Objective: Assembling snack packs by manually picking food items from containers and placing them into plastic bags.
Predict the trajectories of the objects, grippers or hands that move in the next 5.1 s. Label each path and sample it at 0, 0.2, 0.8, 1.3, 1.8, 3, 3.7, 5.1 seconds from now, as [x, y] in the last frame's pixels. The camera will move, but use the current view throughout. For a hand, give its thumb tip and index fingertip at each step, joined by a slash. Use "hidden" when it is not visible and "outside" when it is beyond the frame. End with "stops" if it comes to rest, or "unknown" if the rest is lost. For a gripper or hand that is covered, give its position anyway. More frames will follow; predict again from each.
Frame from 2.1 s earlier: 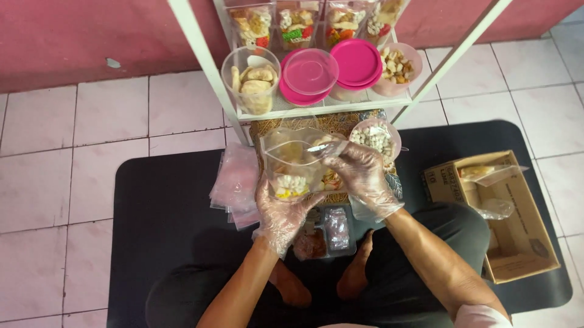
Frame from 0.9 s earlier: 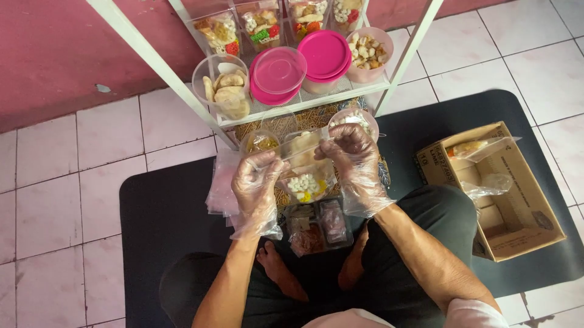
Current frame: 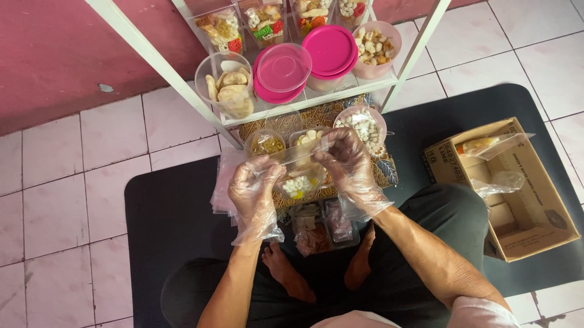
left hand: [278, 167]/[265, 156] [290, 170]/[275, 153] [293, 178]/[274, 157] [292, 178]/[275, 159] [300, 178]/[280, 156] [292, 176]/[277, 160] [289, 173]/[273, 158] [289, 170]/[271, 162]
right hand: [311, 150]/[321, 139] [312, 149]/[323, 137] [311, 156]/[319, 145] [306, 159]/[313, 151] [301, 165]/[309, 150] [299, 165]/[308, 155] [301, 165]/[312, 152] [311, 158]/[323, 149]

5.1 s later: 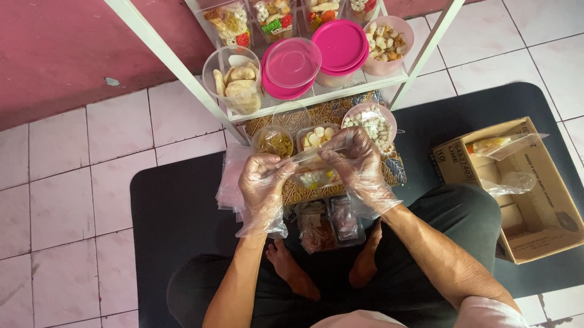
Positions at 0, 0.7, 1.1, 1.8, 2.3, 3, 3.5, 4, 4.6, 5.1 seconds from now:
clear zip bag filled with snacks: [312, 170] [310, 176] [311, 171] [298, 177] [339, 173] [545, 179] [490, 145] [496, 152] [503, 156] [503, 156]
left hand: [295, 165]/[277, 157] [302, 173]/[288, 161] [285, 163]/[272, 151] [271, 157]/[266, 155] [261, 151]/[263, 148] [262, 158]/[260, 154] [264, 160]/[261, 157] [285, 163]/[278, 154] [267, 156]/[262, 150] [248, 160]/[238, 154]
right hand: [318, 154]/[330, 145] [316, 160]/[328, 146] [323, 153]/[339, 145] [326, 174]/[320, 171] [364, 181]/[353, 168] [566, 190]/[551, 192] [478, 152]/[474, 153] [474, 153]/[489, 160] [528, 127]/[558, 122] [309, 164]/[313, 149]

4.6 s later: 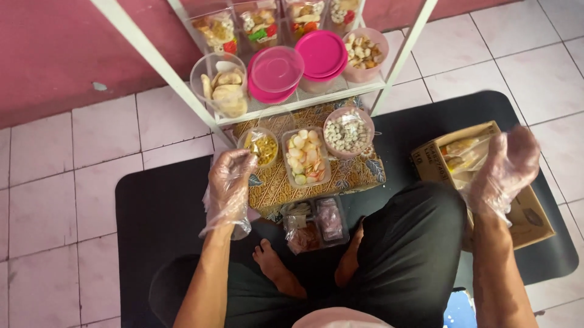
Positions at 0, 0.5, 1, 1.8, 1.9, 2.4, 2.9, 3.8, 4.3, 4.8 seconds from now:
empty clear zip bag: hidden hidden hidden [228, 175] [227, 174] [222, 181] [190, 137] [291, 205] [267, 170] [249, 168]
left hand: [255, 156]/[250, 151] [237, 162]/[226, 156] [239, 186]/[220, 187] [237, 192]/[205, 185] [237, 192]/[204, 185] [206, 190]/[204, 192] [191, 161]/[189, 163] [272, 200]/[270, 192] [248, 172]/[249, 167] [242, 176]/[238, 176]
right hand: [493, 129]/[518, 124] [296, 164]/[300, 150] [305, 182]/[308, 174] [297, 191]/[303, 176] [298, 195]/[302, 176] [303, 193]/[305, 174] [293, 183]/[292, 172] [313, 175]/[311, 182] [308, 168]/[300, 170] [283, 212]/[282, 202]

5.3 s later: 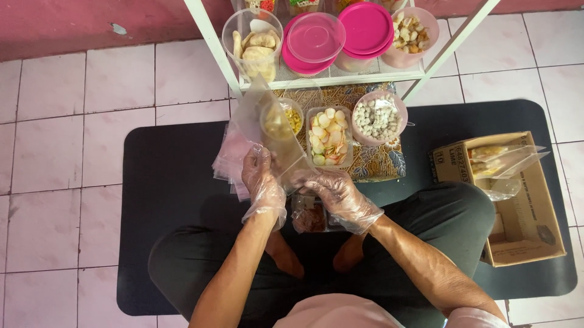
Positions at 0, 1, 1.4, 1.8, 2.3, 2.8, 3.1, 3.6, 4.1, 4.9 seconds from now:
empty clear zip bag: [273, 137] [288, 150] [313, 164] [318, 166] [319, 173] [284, 149] [297, 144] [290, 141] [269, 142] [289, 177]
left hand: [262, 147]/[258, 147] [292, 155]/[238, 140] [328, 189]/[314, 168] [308, 179]/[314, 170] [316, 179]/[317, 173] [313, 185]/[318, 188] [317, 184]/[323, 183] [296, 177]/[303, 174] [288, 171]/[296, 168] [295, 186]/[268, 146]
right hand: [305, 185]/[299, 186] [321, 177]/[318, 182] [318, 178]/[317, 183] [317, 177]/[318, 182] [312, 191]/[324, 187] [315, 184]/[320, 188] [313, 182]/[308, 180] [320, 181]/[314, 174] [308, 214]/[300, 184] [309, 253]/[283, 193]

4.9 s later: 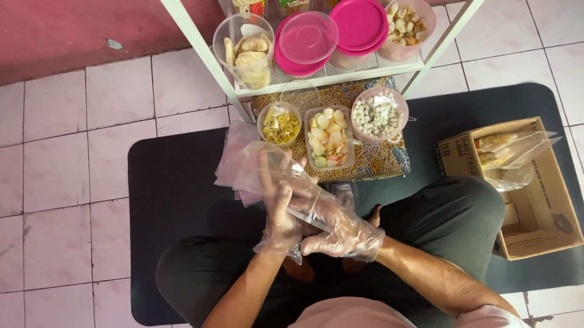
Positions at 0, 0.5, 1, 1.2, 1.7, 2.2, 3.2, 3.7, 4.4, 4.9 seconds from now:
empty clear zip bag: [283, 182] [273, 173] [299, 174] [289, 172] [287, 168] [296, 177] [290, 186] [293, 195] [287, 196] [296, 190]
left hand: [291, 190]/[262, 150] [313, 191]/[296, 150] [321, 171]/[271, 150] [272, 151]/[240, 135] [264, 155]/[253, 141] [261, 156]/[259, 156] [251, 161]/[248, 165] [237, 163]/[247, 164] [237, 176]/[228, 137] [269, 176]/[262, 139]
right hand: [305, 260]/[277, 200] [320, 194]/[306, 182] [311, 193]/[294, 153] [314, 195]/[292, 164] [320, 181]/[289, 176] [320, 227]/[290, 176] [350, 202]/[299, 201] [310, 218]/[285, 201] [318, 212]/[282, 200] [308, 215]/[273, 197]

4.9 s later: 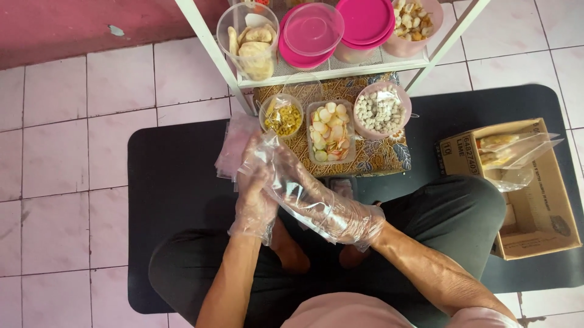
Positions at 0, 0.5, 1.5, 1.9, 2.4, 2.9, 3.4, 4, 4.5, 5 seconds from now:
empty clear zip bag: [294, 187] [289, 175] [288, 179] [290, 174] [341, 116] [283, 182] [218, 163] [293, 181] [266, 167] [271, 172]
left hand: [266, 172]/[259, 133] [262, 156]/[250, 139] [273, 164]/[257, 146] [252, 155]/[245, 151] [211, 157]/[220, 151] [290, 203]/[281, 146] [248, 163]/[208, 134] [319, 195]/[286, 153] [269, 158]/[257, 145] [272, 151]/[235, 149]
right hand: [305, 211]/[269, 193] [312, 212]/[298, 171] [301, 208]/[280, 181] [318, 210]/[300, 180] [393, 134]/[368, 101] [317, 204]/[291, 192] [306, 220]/[307, 206] [311, 250]/[324, 136] [305, 216]/[305, 140] [311, 177]/[302, 160]

